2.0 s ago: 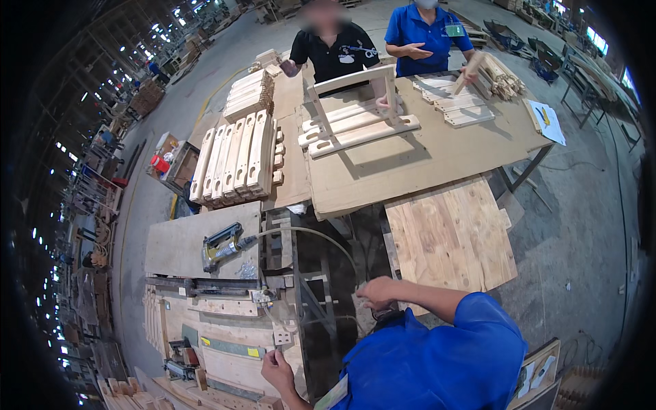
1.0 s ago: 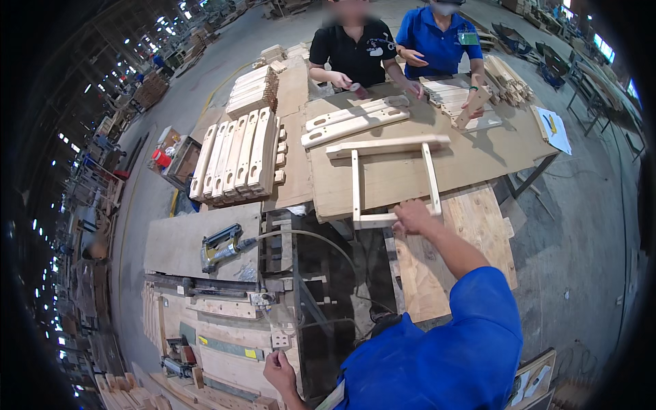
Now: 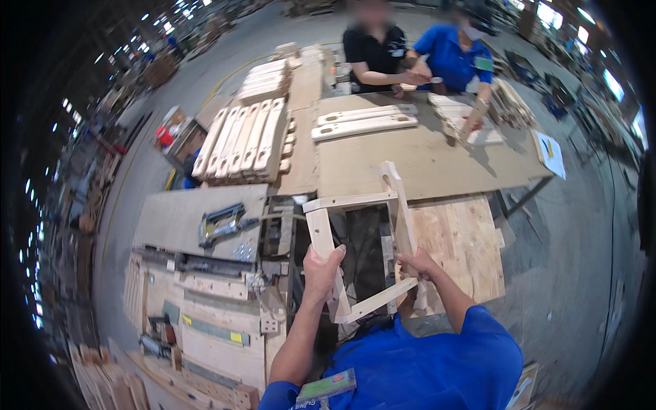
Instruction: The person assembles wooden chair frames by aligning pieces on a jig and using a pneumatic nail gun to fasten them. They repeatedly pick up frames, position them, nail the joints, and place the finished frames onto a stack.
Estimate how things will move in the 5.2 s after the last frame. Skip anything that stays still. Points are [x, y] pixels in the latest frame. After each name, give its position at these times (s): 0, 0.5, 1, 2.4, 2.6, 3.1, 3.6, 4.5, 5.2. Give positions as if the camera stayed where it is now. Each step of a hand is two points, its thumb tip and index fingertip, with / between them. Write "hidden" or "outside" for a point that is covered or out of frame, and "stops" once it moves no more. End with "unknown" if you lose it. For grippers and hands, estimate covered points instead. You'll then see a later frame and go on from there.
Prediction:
wooden chair frame: [361, 246] [231, 296] [187, 338] [204, 344] [207, 347] [203, 353] [194, 357] [207, 341] [208, 349]
dark-headed mallet: [203, 266] [203, 266] [203, 266] [203, 266] [203, 266] [203, 266] [203, 266] [196, 276] [155, 296]
left hand: [343, 248]/[333, 245] [234, 338]/[209, 337] [231, 358]/[225, 358] [236, 356]/[230, 357] [237, 358]/[233, 361] [243, 364]/[239, 367] [228, 382]/[222, 382] [222, 348]/[225, 349] [223, 347]/[227, 349]
right hand: [398, 251]/[402, 251] [263, 269]/[269, 260] [199, 309]/[203, 293] [215, 306]/[210, 293] [217, 312]/[212, 300] [236, 347]/[224, 341] [244, 356]/[228, 350] [218, 292]/[208, 278] [162, 312]/[170, 313]

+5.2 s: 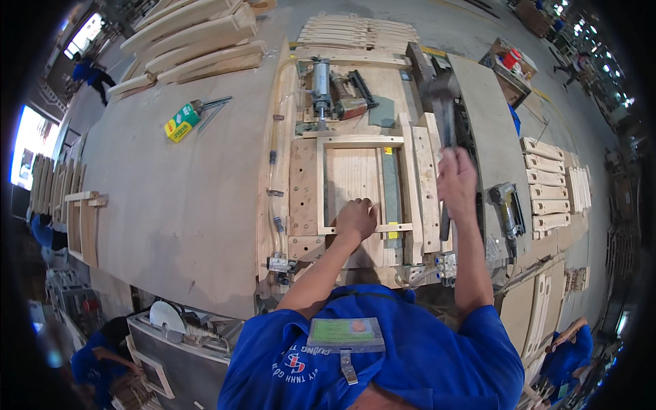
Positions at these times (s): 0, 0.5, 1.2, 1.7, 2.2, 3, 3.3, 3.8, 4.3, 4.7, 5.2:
dark-headed mallet: [445, 123] [366, 122] [454, 205] [420, 133] [443, 157] [445, 165] stops
gray and yellow pneumatic nail gun: [507, 210] [507, 210] [507, 210] [507, 210] [507, 210] [522, 217] [496, 238] [434, 245] [436, 222] [428, 146] [422, 146]
left hand: [375, 206]/[368, 208] [379, 206]/[370, 207] [379, 207]/[372, 210] [379, 206]/[372, 205] [380, 206]/[373, 209] [389, 215]/[386, 214] [431, 252]/[427, 252] [427, 254]/[418, 261] [429, 236]/[419, 247] [419, 167]/[412, 175] [417, 166]/[412, 175]
right hand: [445, 153]/[439, 159] [377, 153]/[382, 153] [445, 249]/[442, 255] [427, 159]/[425, 167] [446, 183]/[452, 180] [508, 210]/[515, 203] [493, 234]/[489, 238] [425, 247]/[429, 244] [428, 223]/[432, 221] [415, 144]/[421, 143] [413, 145]/[418, 144]

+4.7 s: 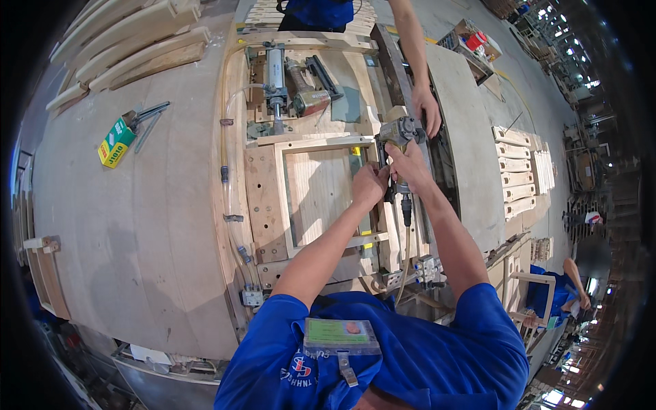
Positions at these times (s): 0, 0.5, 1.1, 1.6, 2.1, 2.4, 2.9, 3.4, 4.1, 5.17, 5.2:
gray and yellow pneumatic nail gun: [400, 149] [394, 148] [378, 152] [314, 139] [290, 142] [316, 168] [318, 231] [307, 239] [402, 246] [488, 217] [488, 217]
left hand: [387, 168]/[379, 176] [385, 167]/[379, 175] [378, 165]/[370, 173] [324, 151]/[327, 153] [315, 148]/[317, 145] [329, 176]/[335, 176] [338, 232]/[349, 231] [339, 239]/[345, 233] [302, 273]/[299, 263] [350, 252]/[343, 236] [349, 251]/[343, 236]
right hand: [385, 146]/[390, 142] [382, 146]/[386, 144] [372, 155]/[375, 146] [307, 153]/[307, 135] [293, 156]/[286, 130] [314, 184]/[310, 158] [322, 249]/[315, 232] [314, 255]/[300, 235] [401, 264]/[398, 240] [432, 282]/[426, 279] [433, 282]/[428, 279]

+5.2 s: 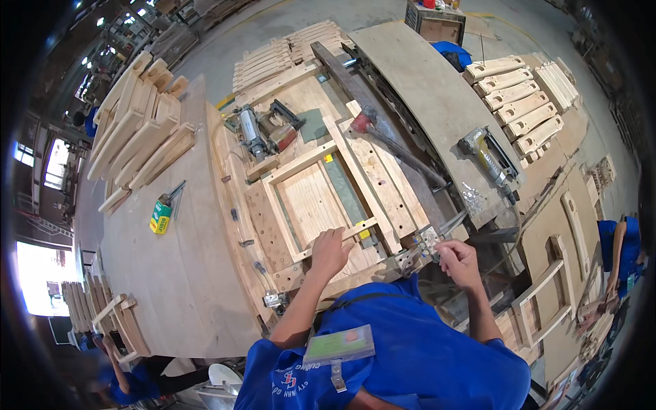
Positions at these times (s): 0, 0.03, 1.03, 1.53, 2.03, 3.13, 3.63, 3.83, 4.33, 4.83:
wooden chair frame: [328, 200] [327, 201] [326, 186] [225, 230] [197, 307] [161, 291] hidden hidden hidden hidden
wooden chair frame: [543, 299] [543, 299] [543, 299] [543, 299] [543, 299] [543, 299] [543, 299] [543, 299] [538, 311] [562, 307]
red-headed mallet: [387, 143] [387, 143] [387, 143] [387, 143] [390, 130] [402, 138] stops
left hand: [352, 243]/[343, 230] [353, 242]/[344, 230] [359, 226]/[350, 211] [258, 265]/[242, 257] [218, 302]/[199, 301] [176, 280]/[166, 284] [199, 263]/[182, 262] [225, 258]/[204, 250] [429, 266]/[429, 256] [506, 332]/[519, 309]
right hand: [437, 251]/[432, 249] [439, 250]/[434, 248] [400, 178]/[399, 162] [395, 169]/[401, 147] [393, 144]/[397, 141] [397, 222]/[400, 207] [421, 294]/[425, 284] [511, 290]/[518, 286] [498, 311]/[500, 307] [562, 298]/[560, 285]

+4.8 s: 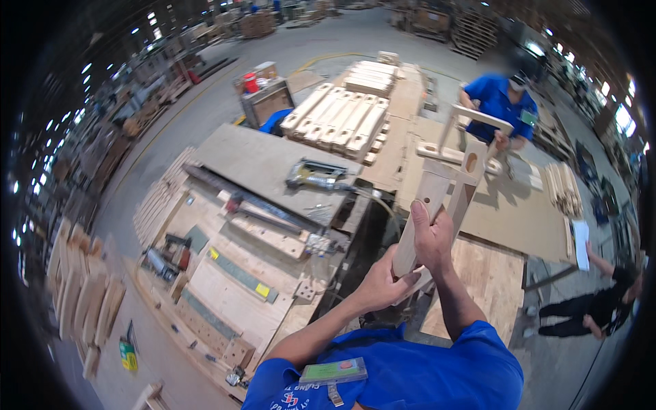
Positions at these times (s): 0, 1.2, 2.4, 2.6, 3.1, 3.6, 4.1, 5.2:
wooden chair frame: [441, 210] [224, 274] [213, 288] [213, 284] [225, 287] stops
red-headed mallet: [253, 212] [253, 212] [253, 212] [253, 212] [253, 212] [241, 223] [196, 195] [163, 226]
left hand: [412, 274]/[409, 250] [252, 309]/[242, 304] [230, 343]/[223, 336] [237, 322]/[230, 317] [246, 292]/[241, 291] [246, 291]/[243, 292] stops
right hand: [418, 204]/[416, 200] [245, 250]/[251, 231] [263, 307]/[250, 294] [271, 292]/[261, 278] [282, 224]/[283, 207] [259, 237]/[256, 224] [224, 224]/[230, 229] [184, 238]/[199, 246]

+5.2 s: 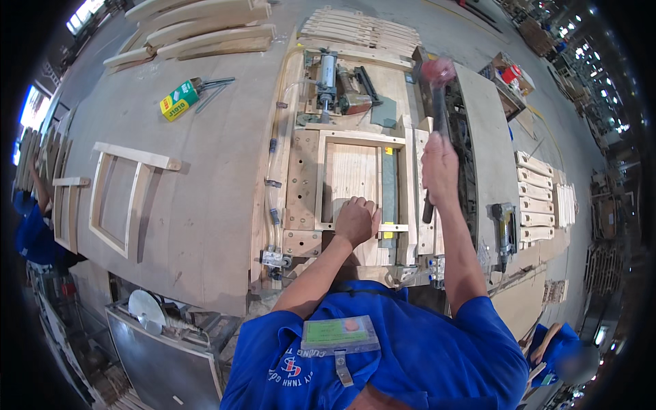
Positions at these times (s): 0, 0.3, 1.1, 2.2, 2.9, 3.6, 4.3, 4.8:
red-headed mallet: [439, 102] [360, 131] [449, 162] [444, 153] stops
gray and yellow pneumatic nail gun: [504, 229] [504, 229] [504, 229] [461, 257] [426, 250] [428, 150] [351, 132] [347, 128]
left hand: [379, 213]/[372, 209] [382, 216]/[375, 212] [377, 214]/[372, 208] [431, 270]/[422, 276] [421, 257]/[408, 262] [419, 169]/[415, 174] [365, 149]/[366, 149] [357, 147]/[363, 145]
right hand: [433, 135]/[425, 154] [370, 155]/[378, 161] [438, 189]/[444, 186] [455, 260]/[453, 257] [419, 247]/[425, 239] [417, 149]/[423, 148] [361, 142]/[361, 129] [350, 139]/[351, 124]

